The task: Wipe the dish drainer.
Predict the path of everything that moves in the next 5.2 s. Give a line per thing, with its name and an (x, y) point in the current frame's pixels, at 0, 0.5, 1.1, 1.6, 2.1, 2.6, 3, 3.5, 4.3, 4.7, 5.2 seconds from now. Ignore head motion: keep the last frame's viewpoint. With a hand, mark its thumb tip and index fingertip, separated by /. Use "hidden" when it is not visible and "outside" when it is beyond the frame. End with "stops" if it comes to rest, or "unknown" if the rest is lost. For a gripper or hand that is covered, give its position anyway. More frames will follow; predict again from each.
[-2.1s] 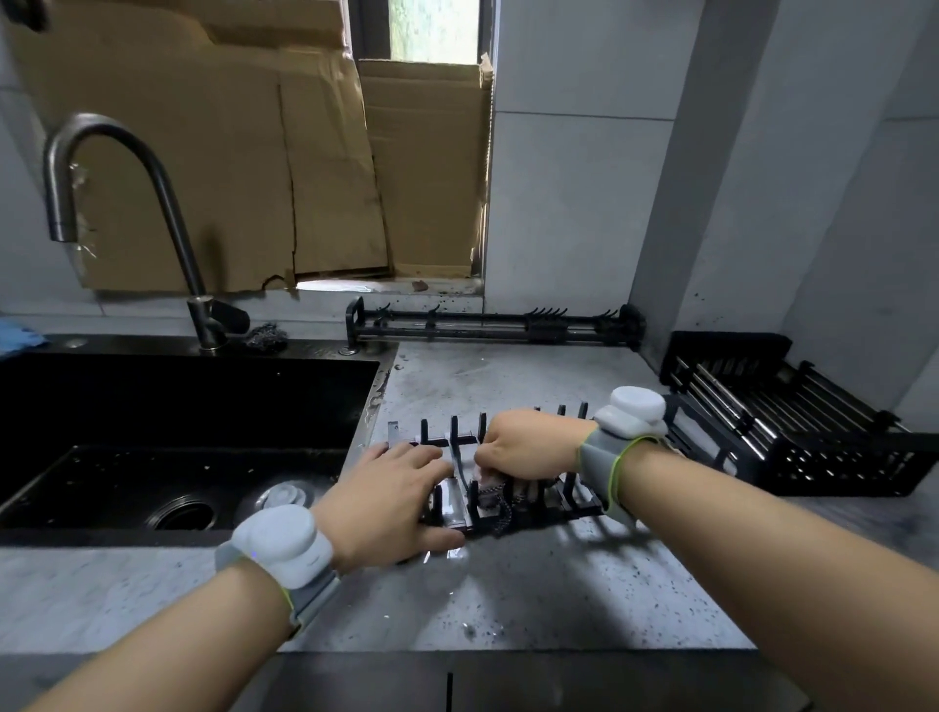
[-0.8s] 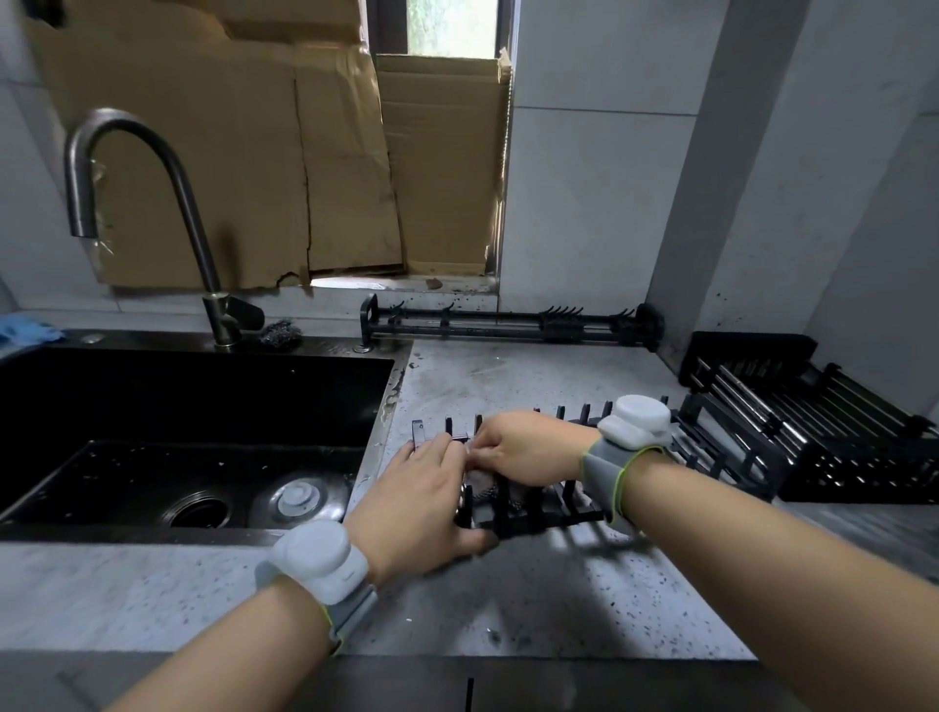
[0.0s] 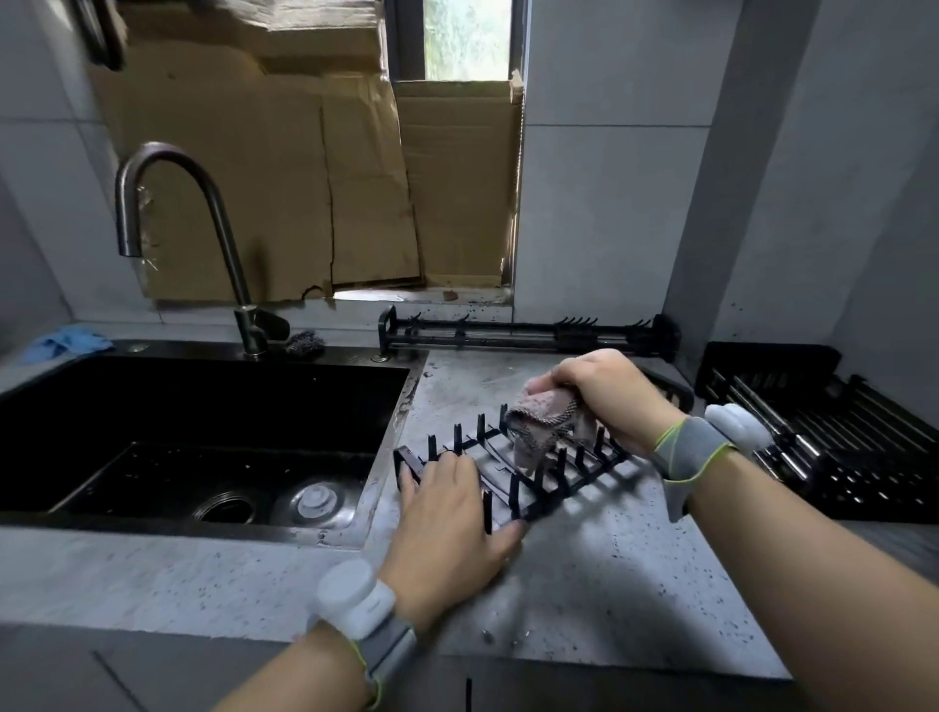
black pronged dish drainer rack: (555, 445) (562, 447) (559, 452) (558, 455) (552, 458) (553, 452) (558, 455) (557, 488) (577, 463) stops
pinkish-gray cleaning cloth: (546, 421) (459, 500) (463, 511) (483, 509) (544, 423) (505, 488) (552, 368) (609, 410) (463, 532) (475, 536) (507, 553)
left hand: (522, 515)/(477, 492) (484, 546)/(445, 489) (483, 544)/(442, 494) (485, 543)/(435, 497) (488, 546)/(438, 498) (454, 538)/(440, 476) (433, 479)/(429, 479) (463, 538)/(448, 506) (443, 534)/(468, 469) (439, 525)/(478, 477) (454, 521)/(475, 491)
right hand: (554, 379)/(532, 396) (431, 458)/(447, 480) (434, 469)/(438, 483) (466, 485)/(489, 508) (544, 368)/(525, 377) (480, 446)/(470, 466) (579, 318)/(549, 311) (625, 367)/(593, 331) (475, 503)/(463, 493) (486, 527)/(497, 516) (530, 548)/(529, 544)

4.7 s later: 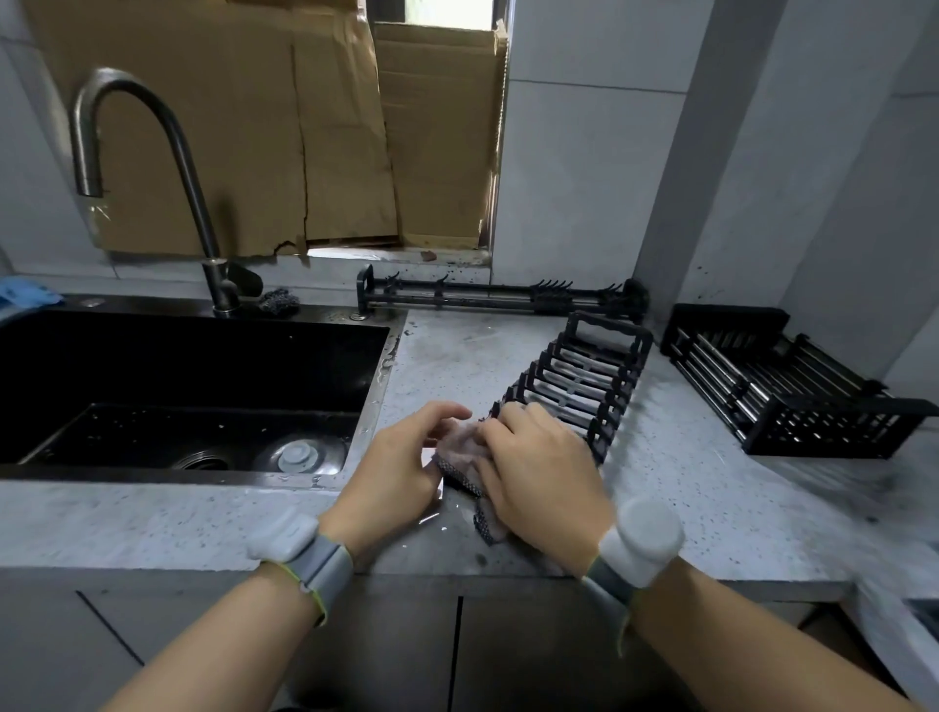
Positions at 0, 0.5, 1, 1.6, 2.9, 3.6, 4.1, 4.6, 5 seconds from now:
black pronged dish drainer rack: (566, 399) (566, 405) (569, 416) (565, 409) (567, 405) (565, 374) (532, 402) (550, 405) (564, 406)
pinkish-gray cleaning cloth: (469, 470) (500, 484) (625, 552) (431, 466) (714, 443) (644, 408) (575, 372) (580, 382) (546, 316)
left hand: (432, 464)/(470, 418) (446, 461)/(467, 432) (451, 462)/(466, 428) (396, 467)/(431, 436) (623, 440)/(604, 403) (554, 409)/(542, 360) (522, 371)/(532, 338) (519, 378)/(528, 329) (410, 344)/(410, 315)
right hand: (479, 461)/(490, 452) (520, 479)/(520, 474) (625, 510)/(624, 515) (441, 446)/(439, 434) (723, 424)/(694, 408) (655, 397)/(627, 364) (581, 365)/(582, 357) (578, 362)/(571, 354) (545, 285)/(536, 274)

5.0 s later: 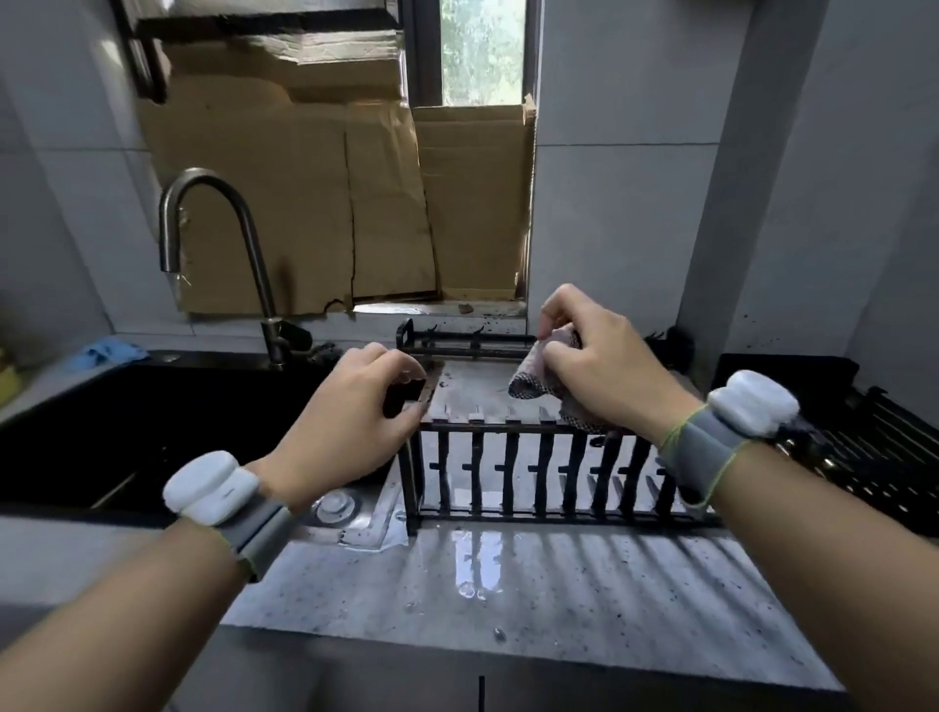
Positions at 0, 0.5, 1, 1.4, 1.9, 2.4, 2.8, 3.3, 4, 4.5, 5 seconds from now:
black pronged dish drainer rack: (580, 470) (572, 464) (580, 466) (589, 470) (602, 474) (591, 475) (594, 473) (591, 472) (586, 470) (586, 465) (589, 479)
pinkish-gray cleaning cloth: (555, 379) (396, 409) (471, 423) (499, 409) (639, 431) (662, 435) (804, 437) (793, 463) (698, 457) (754, 470) (769, 481)
left hand: (423, 404)/(423, 377) (408, 430)/(389, 426) (406, 436)/(394, 432) (407, 432)/(394, 428) (409, 433)/(399, 429) (578, 429)/(583, 423) (581, 426)/(582, 429) (581, 425)/(582, 421) (574, 423)/(576, 418) (575, 417)/(577, 408) (578, 410)/(582, 406)
right hand: (553, 347)/(542, 337) (401, 393)/(390, 397) (480, 427)/(477, 405) (500, 405)/(503, 387) (645, 425)/(638, 403) (666, 426)/(665, 416) (824, 407)/(812, 400) (806, 406)/(821, 418) (711, 435)/(711, 405) (770, 435)/(775, 418) (736, 404)/(728, 409)

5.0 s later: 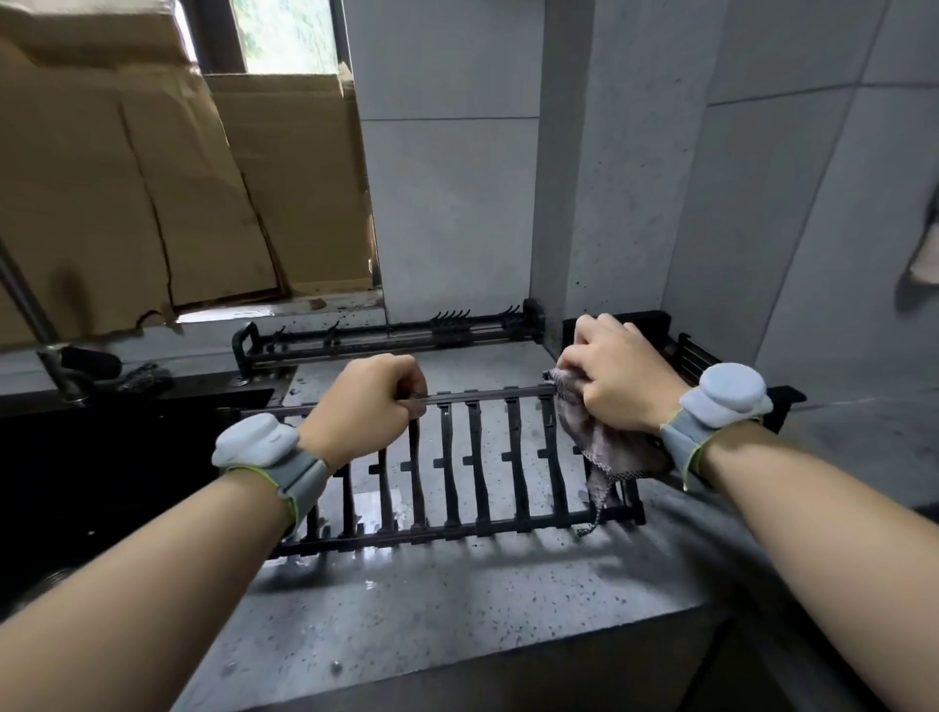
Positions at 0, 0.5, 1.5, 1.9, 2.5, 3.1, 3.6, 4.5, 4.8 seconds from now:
black pronged dish drainer rack: (437, 470) (435, 462) (426, 463) (435, 465) (438, 466) (444, 464) (439, 459) (426, 449) (389, 398)
pinkish-gray cleaning cloth: (599, 437) (609, 415) (567, 461) (547, 413) (516, 402) (527, 462) (481, 498) (497, 464) (584, 389)
left hand: (419, 400)/(421, 396) (414, 396)/(417, 394) (414, 395)/(417, 396) (417, 394)/(421, 395) (418, 396)/(425, 395) (417, 397)/(430, 397) (410, 393)/(421, 394) (440, 383)/(424, 384) (374, 323)/(361, 345)
right hand: (564, 369)/(560, 375) (596, 358)/(586, 344) (589, 473)/(567, 469) (556, 383)/(541, 363) (533, 383)/(512, 362) (526, 416)/(493, 416) (493, 503)/(483, 500) (520, 454)/(486, 439) (605, 380)/(589, 340)

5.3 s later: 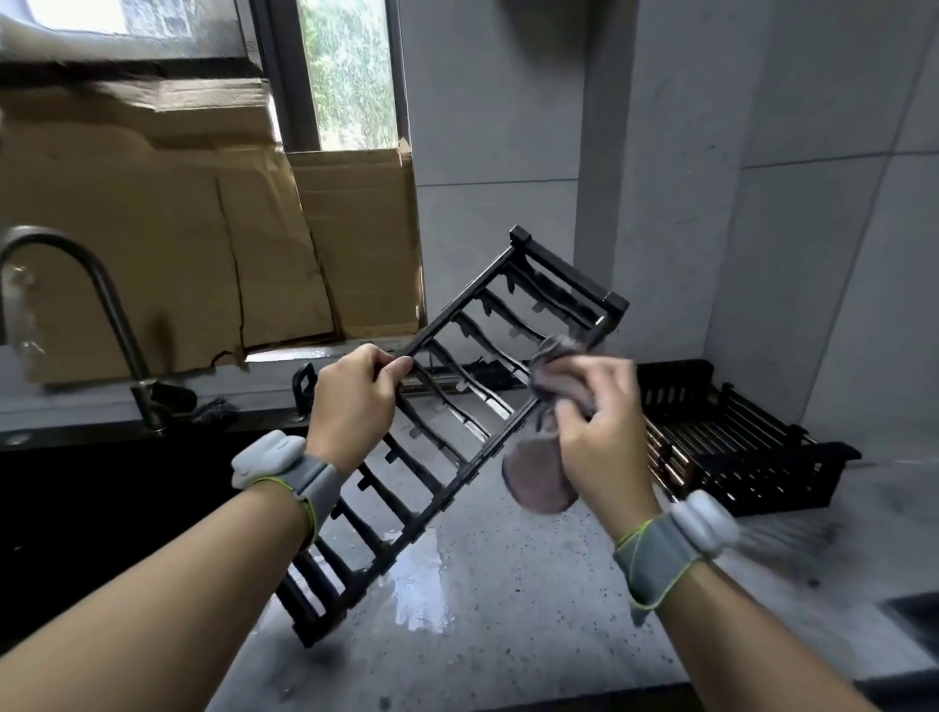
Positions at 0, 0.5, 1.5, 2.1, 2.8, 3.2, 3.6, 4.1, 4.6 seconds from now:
black pronged dish drainer rack: (448, 423) (457, 414) (441, 396) (418, 380) (424, 420) (427, 449) (442, 481) (439, 477) (422, 509)
pinkish-gray cleaning cloth: (546, 429) (539, 440) (496, 425) (476, 480) (527, 478) (536, 465) (541, 446) (579, 324) (505, 441)
left hand: (405, 353)/(397, 367) (415, 348)/(402, 361) (389, 337)/(393, 357) (361, 335)/(358, 339) (364, 397)/(359, 406) (442, 405)/(446, 370) (483, 420)/(456, 410) (472, 390)/(435, 410) (462, 416)/(428, 433)
right hand: (560, 398)/(544, 374) (543, 432)/(524, 406) (496, 406)/(483, 417) (468, 484)/(464, 483) (531, 478)/(497, 453) (546, 478)/(511, 458) (546, 461)/(521, 460) (596, 331)/(563, 316) (517, 460)/(499, 449)

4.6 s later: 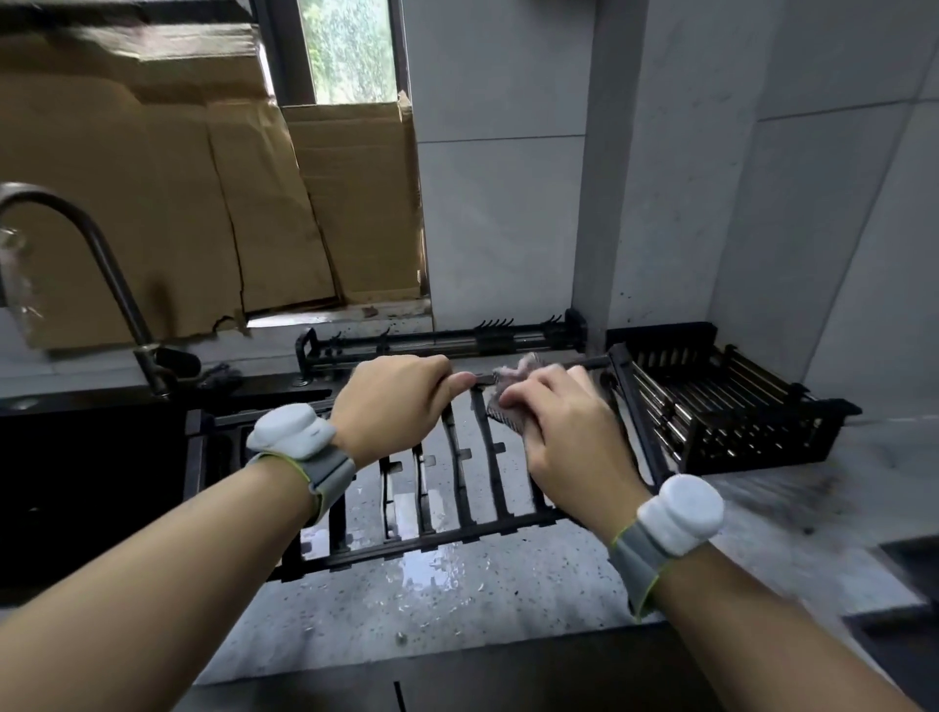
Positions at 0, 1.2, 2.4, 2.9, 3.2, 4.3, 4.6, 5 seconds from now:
black pronged dish drainer rack: (433, 462) (390, 487) (377, 453) (350, 458) (363, 412) (396, 393) (410, 416) (436, 423)
pinkish-gray cleaning cloth: (514, 396) (543, 435) (586, 453) (621, 441) (604, 414) (583, 441) (595, 447) (619, 441)
left hand: (472, 372)/(437, 390) (440, 404)/(404, 419) (396, 366)/(365, 400) (390, 371)/(357, 400) (418, 388)/(395, 381) (422, 441)/(407, 429) (467, 449)/(452, 406) (476, 390)/(458, 374)
right hand: (526, 415)/(508, 404) (556, 412)/(533, 392) (584, 416)/(565, 397) (611, 393)/(591, 375) (602, 360)/(581, 338) (557, 386)/(588, 369) (564, 400)/(588, 379) (592, 406)/(611, 385)

